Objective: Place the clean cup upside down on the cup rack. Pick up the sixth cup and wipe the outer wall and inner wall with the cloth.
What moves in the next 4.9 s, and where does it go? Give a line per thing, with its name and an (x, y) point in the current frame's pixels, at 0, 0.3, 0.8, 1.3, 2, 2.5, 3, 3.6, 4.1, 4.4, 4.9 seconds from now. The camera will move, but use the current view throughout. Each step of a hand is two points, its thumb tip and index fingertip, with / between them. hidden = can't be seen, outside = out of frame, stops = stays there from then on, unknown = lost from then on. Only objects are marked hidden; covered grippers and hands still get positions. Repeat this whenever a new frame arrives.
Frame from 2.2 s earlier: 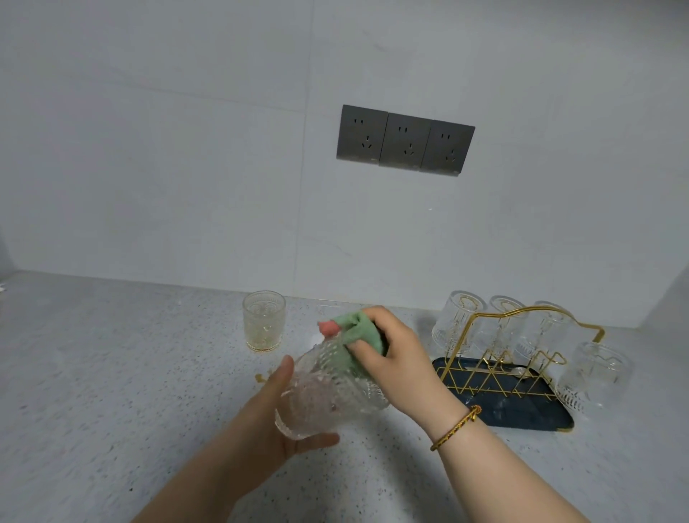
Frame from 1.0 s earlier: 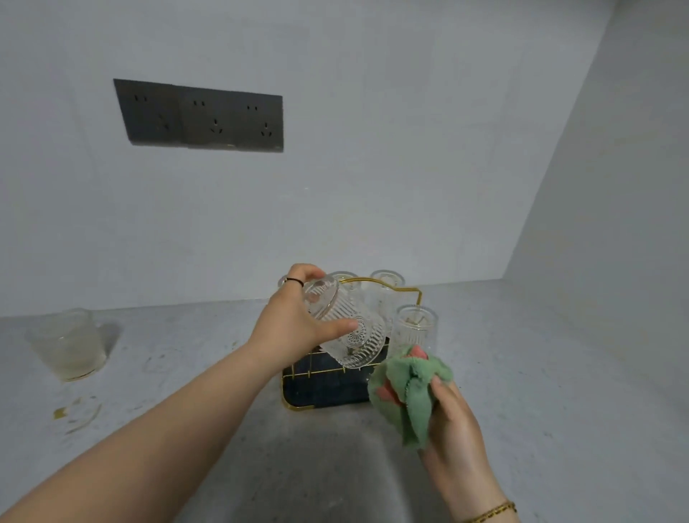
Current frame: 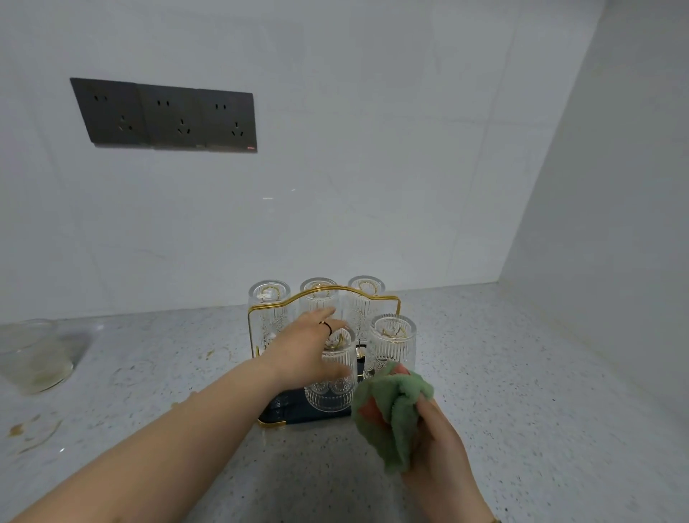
clear embossed glass cup: (34, 356) (34, 356) (34, 356) (34, 356) (32, 353) (21, 363) outside outside outside outside outside
green and pink cloth: (392, 412) (364, 419) (128, 482) outside (88, 398) (87, 389) outside outside outside outside outside
left hand: (355, 361)/(351, 312) (359, 378)/(364, 367) (157, 430)/(142, 432) outside (48, 365)/outside (30, 361)/(13, 357) outside outside outside outside outside
right hand: (412, 391)/(373, 398) (380, 386)/(351, 367) (128, 425)/(113, 439) outside (96, 381)/(85, 379) (97, 371)/(79, 369) outside outside outside outside outside

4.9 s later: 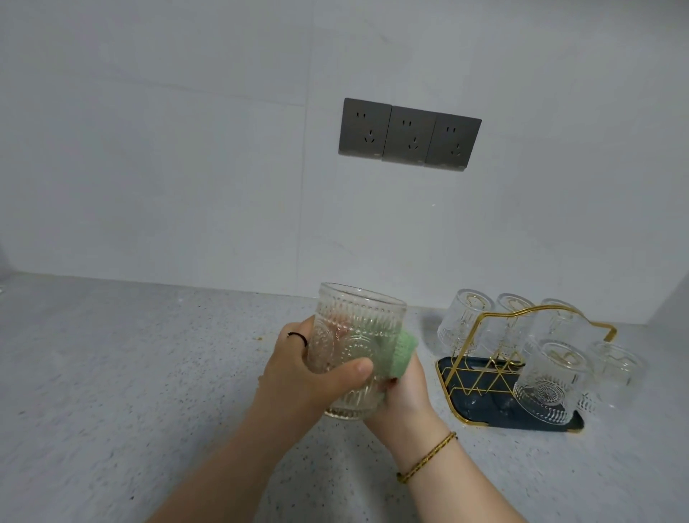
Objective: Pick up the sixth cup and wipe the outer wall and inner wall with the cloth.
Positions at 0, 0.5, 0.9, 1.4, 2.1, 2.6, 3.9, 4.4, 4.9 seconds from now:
clear embossed glass cup: (354, 350) (340, 340) (327, 334) (340, 341) (334, 342) (327, 340) (319, 341) (329, 344) (333, 373)
green and pink cloth: (388, 350) (366, 345) (352, 348) (368, 349) (375, 346) (359, 358) (333, 360) (347, 359) (369, 353)
left hand: (376, 353)/(345, 331) (368, 340)/(354, 323) (343, 326)/(344, 328) (337, 338)/(335, 350) (338, 317)/(343, 311) (336, 310)/(338, 313) (325, 324)/(352, 332) (322, 316)/(330, 321) (360, 385)/(342, 344)
right hand: (370, 316)/(332, 320) (359, 304)/(357, 281) (347, 319)/(367, 269) (369, 297)/(344, 283) (369, 299)/(327, 307) (361, 304)/(322, 300) (337, 342)/(357, 283) (336, 333)/(366, 289) (375, 321)/(367, 288)

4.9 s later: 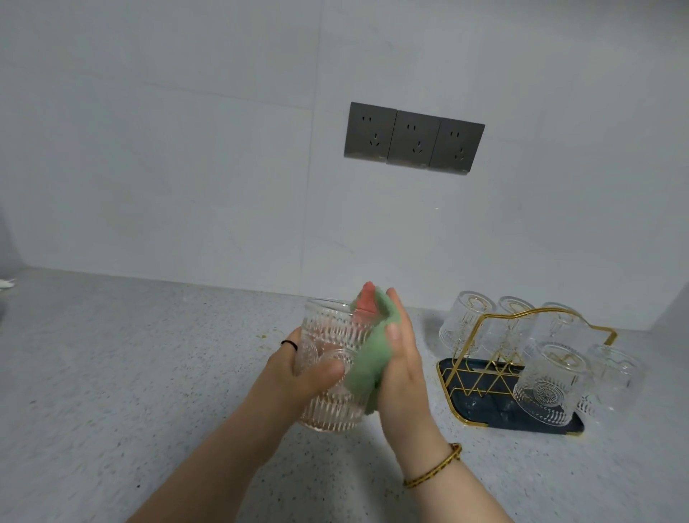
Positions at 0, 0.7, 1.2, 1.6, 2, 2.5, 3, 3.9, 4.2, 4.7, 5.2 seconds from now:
clear embossed glass cup: (337, 364) (333, 392) (334, 383) (337, 381) (329, 381) (323, 384) (323, 370) (329, 368) (334, 369) (332, 385) (339, 397)
green and pink cloth: (371, 347) (353, 381) (336, 385) (339, 386) (331, 382) (326, 383) (323, 371) (326, 365) (324, 377) (324, 392) (353, 397)
left hand: (362, 378)/(345, 339) (354, 417)/(355, 354) (336, 444)/(322, 345) (324, 416)/(325, 336) (332, 378)/(337, 367) (317, 373)/(322, 338) (327, 360)/(325, 331) (326, 341)/(329, 345) (309, 329)/(341, 347) (319, 355)/(337, 358) (329, 410)/(318, 366)
right hand: (377, 316)/(370, 285) (350, 427)/(329, 416) (332, 378)/(314, 369) (345, 399)/(301, 365) (326, 422)/(296, 387) (313, 431)/(282, 377) (309, 408)/(281, 372) (324, 406)/(301, 368) (318, 419)/(304, 390) (320, 417)/(318, 396) (327, 390)/(319, 385)

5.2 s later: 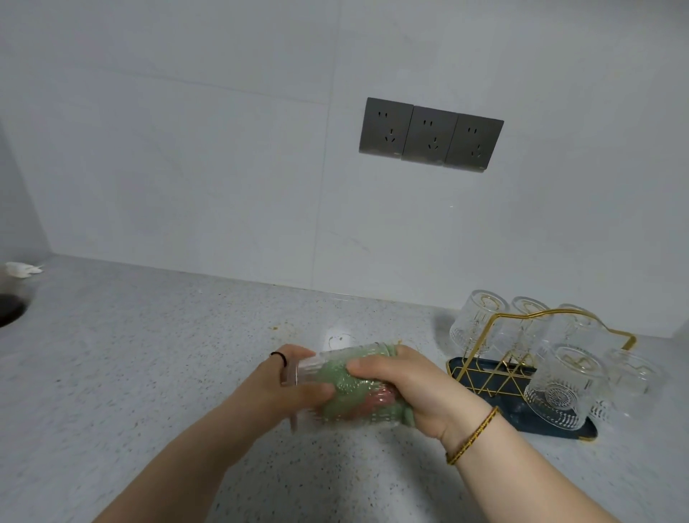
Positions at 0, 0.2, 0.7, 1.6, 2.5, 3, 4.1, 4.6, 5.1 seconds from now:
clear embossed glass cup: (347, 387) (335, 430) (287, 356) (329, 340) (329, 374) (325, 382) (326, 392) (326, 388) (332, 395)
green and pink cloth: (361, 388) (347, 391) (380, 333) (342, 408) (349, 347) (345, 341) (344, 348) (352, 345) (360, 356)
left hand: (336, 399)/(326, 357) (359, 447)/(357, 389) (313, 393)/(307, 336) (362, 387)/(322, 322) (341, 429)/(329, 331) (288, 335)/(324, 347) (296, 355)/(340, 390) (309, 354)/(339, 377) (315, 370)/(340, 390)
right hand: (335, 380)/(328, 375) (314, 383)/(352, 390) (409, 309)/(381, 306) (369, 358)/(328, 355) (341, 325)/(331, 306) (338, 334)/(332, 322) (341, 353)/(329, 341) (346, 348)/(336, 337) (353, 356)/(347, 347)

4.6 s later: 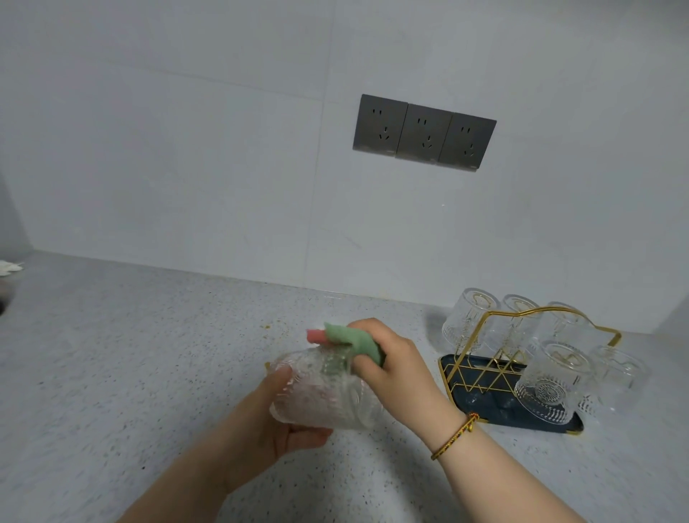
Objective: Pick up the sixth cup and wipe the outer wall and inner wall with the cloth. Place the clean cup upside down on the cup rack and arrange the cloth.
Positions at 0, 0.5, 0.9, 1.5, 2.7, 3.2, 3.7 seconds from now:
clear embossed glass cup: (323, 388) (329, 395) (364, 366) (545, 353) (536, 378) stops
green and pink cloth: (349, 344) (356, 355) (442, 361) (633, 465) (577, 452) (568, 486) (534, 470)
left hand: (307, 354)/(336, 377) (312, 370)/(337, 389) (368, 377)/(339, 319) (554, 354)/(528, 291) (569, 443)/(555, 424) (531, 443)/(536, 441) (529, 493)/(519, 486)
right hand: (342, 347)/(333, 336) (350, 355)/(343, 346) (431, 354)/(437, 332) (664, 463)/(600, 423) (566, 435)/(557, 414) (605, 463)/(607, 470) outside/(542, 499)

